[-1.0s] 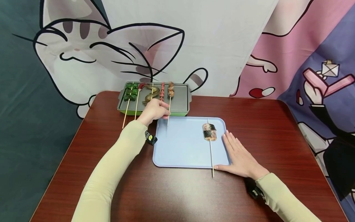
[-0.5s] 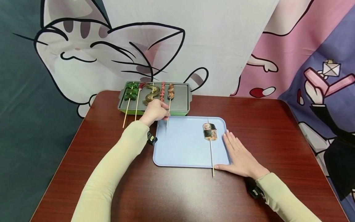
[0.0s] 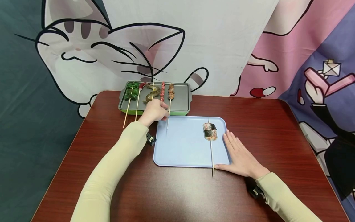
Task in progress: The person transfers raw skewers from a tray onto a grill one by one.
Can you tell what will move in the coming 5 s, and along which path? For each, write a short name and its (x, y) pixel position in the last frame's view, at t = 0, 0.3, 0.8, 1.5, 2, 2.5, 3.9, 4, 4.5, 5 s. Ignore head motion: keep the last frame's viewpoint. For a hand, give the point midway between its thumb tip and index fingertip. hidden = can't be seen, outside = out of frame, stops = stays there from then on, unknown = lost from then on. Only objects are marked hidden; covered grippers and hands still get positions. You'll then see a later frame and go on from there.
left hand: (168, 110) (169, 105) (185, 119) (194, 135) (202, 147) (212, 152) (213, 155) stops

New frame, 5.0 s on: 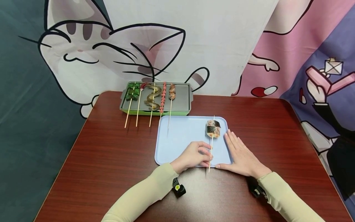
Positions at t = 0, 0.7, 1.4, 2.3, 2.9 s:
seaweed-wrapped fish skewer: (213, 134) (205, 116) (186, 90) (183, 96) (182, 98)
left hand: (213, 155) (205, 138) (186, 109) (183, 109) (181, 111)

